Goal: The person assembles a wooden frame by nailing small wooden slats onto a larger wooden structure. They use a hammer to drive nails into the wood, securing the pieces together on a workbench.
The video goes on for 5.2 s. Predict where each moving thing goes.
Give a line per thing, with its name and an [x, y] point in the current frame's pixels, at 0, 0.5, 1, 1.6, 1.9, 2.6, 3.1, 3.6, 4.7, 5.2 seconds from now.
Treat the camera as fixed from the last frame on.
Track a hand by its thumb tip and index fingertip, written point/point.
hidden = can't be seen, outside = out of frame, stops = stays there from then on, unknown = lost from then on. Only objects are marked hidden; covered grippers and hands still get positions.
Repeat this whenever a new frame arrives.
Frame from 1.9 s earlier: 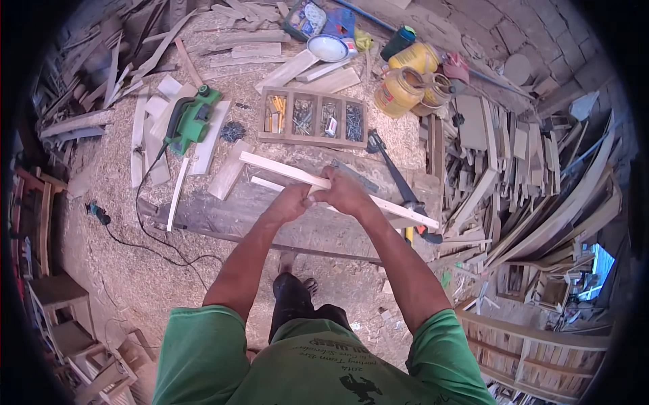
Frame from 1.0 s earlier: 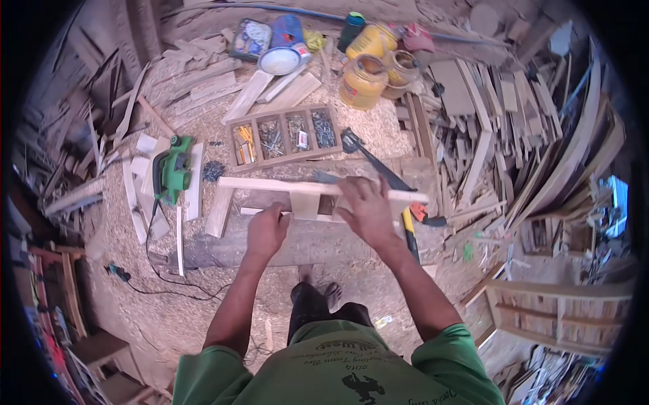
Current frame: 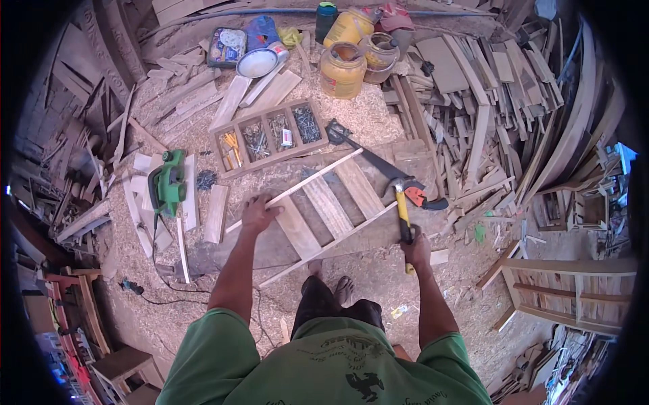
ladder-like wooden frame with three slats: [326, 208] [341, 200] [348, 195] [350, 199] [351, 200] [350, 199] [354, 203] [354, 203] [352, 212] [352, 212]
claw hammer with yellow and black handle: [403, 211] [418, 228] [352, 280] [335, 261] [342, 257] [285, 273] [273, 259] [280, 259] [384, 234] [382, 244]
left hand: [281, 212]/[269, 200] [287, 202]/[282, 195] [313, 196]/[308, 181] [315, 205]/[308, 193] [316, 208]/[309, 195] [315, 207]/[313, 189] [318, 210]/[314, 195] [318, 209]/[315, 194] [304, 144]/[299, 144] [305, 130]/[305, 124]
right hand: [404, 241]/[414, 225] [399, 256]/[404, 265] [346, 282]/[357, 281] [336, 257]/[340, 247] [345, 255]/[348, 245] [284, 277]/[293, 268] [264, 254]/[274, 235] [273, 257]/[281, 239] [367, 259]/[385, 241] [350, 254]/[374, 233]

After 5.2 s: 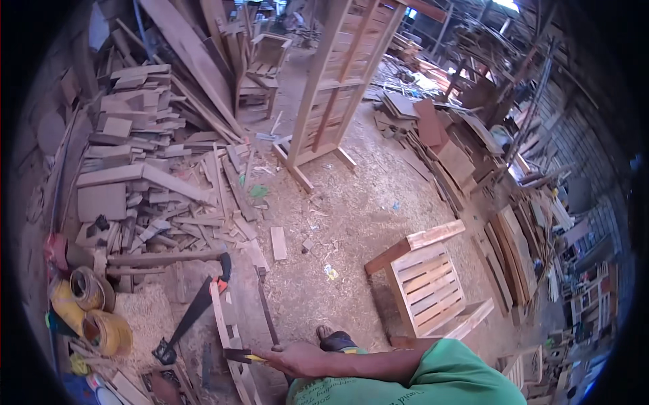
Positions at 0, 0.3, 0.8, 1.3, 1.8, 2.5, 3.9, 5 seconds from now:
ladder-like wooden frame with three slats: [232, 339] [232, 339] [232, 339] [232, 339] [227, 360] [227, 363] [231, 368] [239, 379]
claw hammer with yellow and black handle: [259, 357] [259, 356] [256, 342] [246, 342] [250, 390] [240, 367] [250, 378] [253, 387]
left hand: [162, 374]/[156, 372] [156, 373]/[151, 369] [166, 400]/[165, 398] [228, 393]/[225, 391] [230, 389]/[227, 389] [232, 387]/[225, 386] [240, 388]/[230, 388] [246, 396]/[236, 397]
right hand: [272, 366]/[250, 348] [272, 363]/[250, 345] [270, 348]/[251, 337] [261, 344]/[238, 333] [272, 381]/[241, 388] [260, 361]/[229, 362] [272, 370]/[246, 376] [274, 381]/[242, 384]

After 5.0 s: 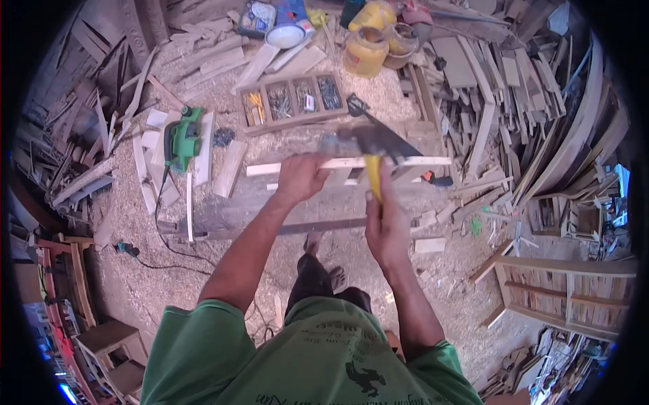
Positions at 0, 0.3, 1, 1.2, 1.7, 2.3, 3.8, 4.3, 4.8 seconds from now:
claw hammer with yellow and black handle: [373, 174] [367, 182] [372, 214] [376, 212] [381, 200] [369, 188] [354, 180] [367, 189] [359, 187]
small metal nail: hidden hidden hidden hidden hidden [304, 149] [326, 164] hidden hidden
left hand: [331, 170]/[329, 160] [333, 173]/[332, 162] [329, 103]/[331, 101] [334, 103]/[335, 102] [327, 87]/[324, 86] [305, 152]/[304, 147] [328, 170]/[330, 164] [325, 173]/[324, 162] [329, 176]/[328, 166]
right hand: [371, 200]/[384, 162] [371, 207]/[375, 178] [371, 228]/[374, 213] [371, 225]/[378, 207] [379, 216]/[386, 193] [367, 210]/[376, 186] [358, 206]/[367, 170] [372, 212]/[381, 177] [362, 213]/[368, 178]

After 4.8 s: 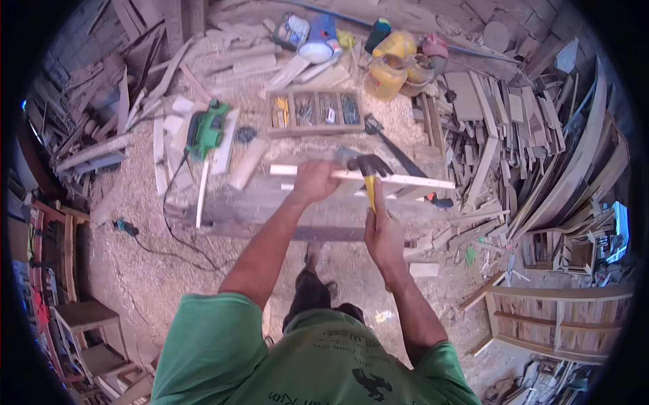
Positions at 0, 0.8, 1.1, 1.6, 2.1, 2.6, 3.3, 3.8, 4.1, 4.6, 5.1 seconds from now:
ladder-like wooden frame with three slats: [355, 184] [353, 182] [353, 182] [351, 181] [349, 180] [351, 184] [392, 167] [339, 180] [340, 178] [350, 180] [348, 177]
claw hammer with yellow and black handle: [370, 189] [463, 211] [384, 173] [393, 167] [403, 174] [399, 239] [437, 223] [373, 188] [366, 184] [369, 194] [373, 186]
left hand: [341, 182]/[340, 173] [338, 181]/[339, 173] [337, 182]/[338, 173] [337, 180]/[337, 172] [337, 180]/[337, 169] [341, 187]/[341, 175] [343, 211]/[343, 199] [351, 221]/[351, 233] [339, 104]/[337, 108] [351, 123]/[356, 118] [356, 109]/[353, 109]
right hand: [371, 213]/[379, 182] [407, 207]/[433, 184] [379, 197]/[397, 162] [381, 196]/[402, 160] [381, 198]/[403, 166] [382, 247]/[381, 241] [424, 214]/[419, 211] [374, 196]/[373, 181] [374, 191]/[369, 173] [374, 193]/[371, 184] [372, 188]/[374, 176]

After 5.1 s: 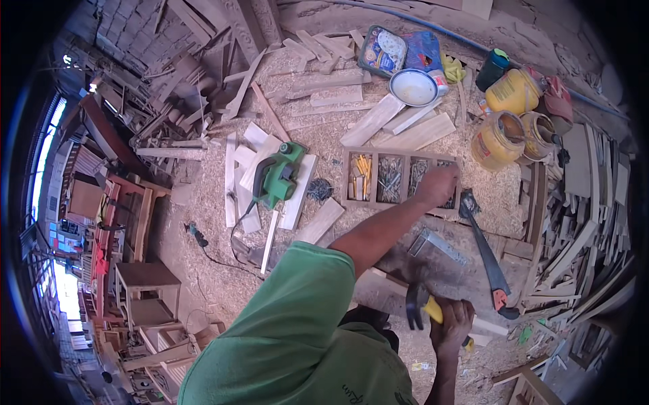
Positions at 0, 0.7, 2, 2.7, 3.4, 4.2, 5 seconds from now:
ladder-like wooden frame with three slats: [411, 297] [421, 310] [426, 310] [429, 302] stops
claw hammer with yellow and black handle: [434, 310] [464, 302] [449, 354] [442, 356] [453, 336] [450, 340] [442, 337]
small metal nail: hidden [422, 289] [438, 294] hidden hidden hidden hidden
left hand: [455, 182]/[451, 180] [420, 289]/[419, 287] [435, 296]/[438, 291] [427, 300]/[438, 277] [431, 294]/[436, 279] [434, 289]/[437, 273] [430, 290]/[432, 278]
right hand: [432, 311]/[440, 300] [451, 304]/[457, 296] [434, 366]/[462, 355] [435, 364]/[459, 348] [448, 338]/[462, 326] [442, 345]/[464, 333] [436, 343]/[452, 329]

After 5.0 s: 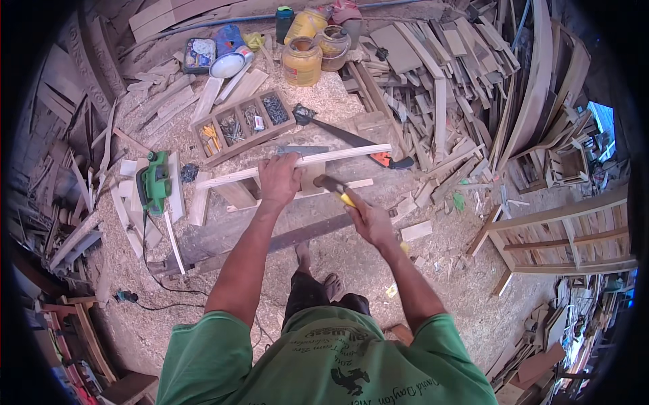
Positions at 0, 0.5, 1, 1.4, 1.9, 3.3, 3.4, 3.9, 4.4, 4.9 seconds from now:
ladder-like wooden frame with three slats: [307, 173] [307, 173] [308, 177] [306, 186] [304, 185] [304, 186] [300, 188] [296, 189] [307, 185] [307, 185]
claw hammer with yellow and black handle: [347, 199] [351, 197] [353, 200] [379, 163] [329, 180] [338, 184] [363, 171] stops
left hand: [302, 171]/[297, 161] [297, 176]/[295, 161] [301, 177]/[296, 163] [304, 187]/[299, 177] [304, 186]/[300, 176] [302, 188]/[296, 178] [302, 189]/[296, 179] [308, 191]/[302, 183] [277, 120]/[278, 113] [269, 104]/[271, 105]
right hand: [347, 209]/[347, 186] [347, 200]/[349, 187] [347, 206]/[352, 189] [358, 192]/[385, 134] [334, 206]/[340, 169] [340, 209]/[342, 181] [349, 200]/[360, 162] [352, 186]/[364, 170] [355, 187]/[363, 185] [353, 181]/[360, 181]

